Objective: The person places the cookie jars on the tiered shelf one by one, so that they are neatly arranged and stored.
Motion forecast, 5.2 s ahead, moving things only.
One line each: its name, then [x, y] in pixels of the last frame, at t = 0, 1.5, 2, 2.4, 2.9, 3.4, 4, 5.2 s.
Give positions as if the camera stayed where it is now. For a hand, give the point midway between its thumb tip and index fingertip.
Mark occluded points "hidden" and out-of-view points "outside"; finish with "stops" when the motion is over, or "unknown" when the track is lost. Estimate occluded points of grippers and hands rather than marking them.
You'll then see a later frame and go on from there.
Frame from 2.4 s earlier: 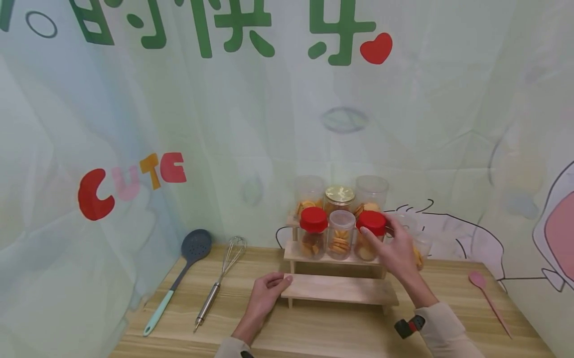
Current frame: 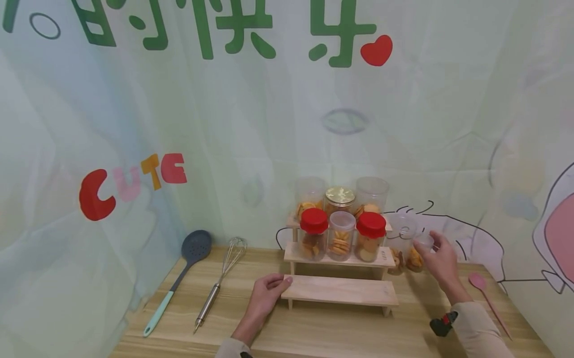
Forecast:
small clear cookie jar: [418, 253] [423, 258] [406, 267] [376, 271] [334, 270] [329, 271] stops
right hand: [411, 235] [414, 244] [394, 253] [363, 258] [323, 259] [317, 257] [332, 261] [399, 229]

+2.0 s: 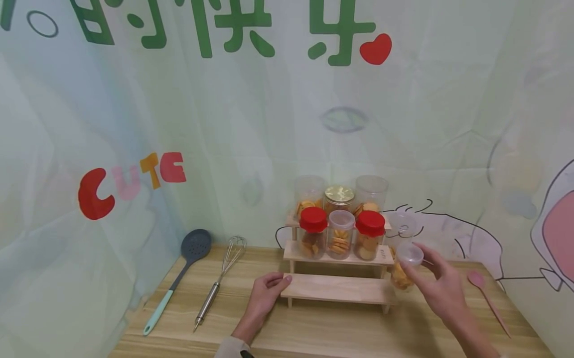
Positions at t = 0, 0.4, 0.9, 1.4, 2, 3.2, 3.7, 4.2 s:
small clear cookie jar: [405, 266] [376, 270] [334, 269] [328, 269] stops
right hand: [394, 251] [362, 256] [322, 258] [317, 256] [331, 260] [398, 228] [392, 225] [393, 226]

